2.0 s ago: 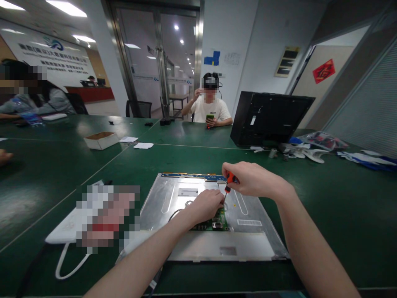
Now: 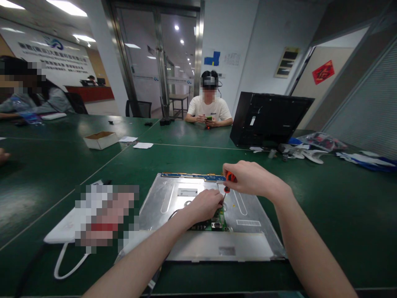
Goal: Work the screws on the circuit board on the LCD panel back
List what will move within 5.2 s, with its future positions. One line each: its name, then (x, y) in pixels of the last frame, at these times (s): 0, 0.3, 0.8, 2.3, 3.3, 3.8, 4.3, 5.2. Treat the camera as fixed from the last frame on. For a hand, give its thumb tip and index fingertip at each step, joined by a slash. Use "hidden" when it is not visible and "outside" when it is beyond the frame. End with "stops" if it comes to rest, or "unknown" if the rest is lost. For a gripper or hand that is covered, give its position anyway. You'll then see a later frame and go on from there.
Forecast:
orange and black screwdriver: (228, 186) (228, 186) (228, 186) (227, 187) (227, 186) (228, 185) (230, 183) (241, 178)
left hand: (221, 206)/(220, 206) (220, 206)/(220, 206) (220, 205)/(221, 206) (219, 204)/(219, 206) (219, 204)/(220, 206) (219, 204)/(220, 206) (218, 204)/(221, 204) (197, 192)/(198, 193)
right hand: (227, 182)/(230, 179) (228, 182)/(230, 178) (227, 183)/(228, 179) (228, 184)/(228, 181) (229, 185)/(228, 181) (230, 185)/(229, 180) (232, 182)/(232, 176) (242, 179)/(242, 172)

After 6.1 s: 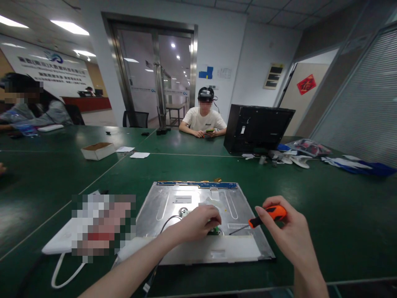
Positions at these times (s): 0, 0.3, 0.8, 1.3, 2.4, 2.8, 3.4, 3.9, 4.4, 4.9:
orange and black screwdriver: (261, 219) (258, 218) (257, 216) (252, 213) (247, 209) (249, 210) (242, 210) (239, 205) (245, 206) (228, 210)
left hand: (217, 223)/(219, 227) (216, 226)/(216, 226) (214, 231)/(220, 232) (216, 232)/(221, 235) (217, 232)/(221, 234) (217, 230)/(219, 235) (216, 232)/(219, 235) stops
right hand: (258, 208)/(265, 211) (255, 209)/(261, 211) (253, 207)/(259, 210) (247, 205)/(253, 208) (242, 202)/(250, 204) (245, 203)/(251, 203) (239, 205)/(244, 204) (238, 204)/(241, 197) (249, 205)/(253, 189) (231, 210)/(230, 194)

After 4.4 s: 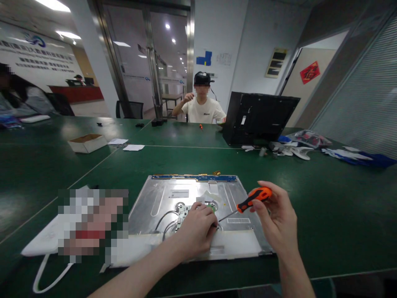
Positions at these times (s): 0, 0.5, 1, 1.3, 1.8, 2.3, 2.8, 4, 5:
orange and black screwdriver: (248, 203) (230, 208) (227, 208) (227, 208) (227, 208) (228, 209) (225, 209) (227, 208) (226, 206)
right hand: (253, 201)/(257, 184) (233, 207)/(231, 190) (228, 210)/(226, 191) (228, 211)/(225, 192) (225, 211)/(225, 193) (224, 211)/(225, 192) (218, 210)/(222, 194) (223, 207)/(227, 192) (225, 209)/(229, 191)

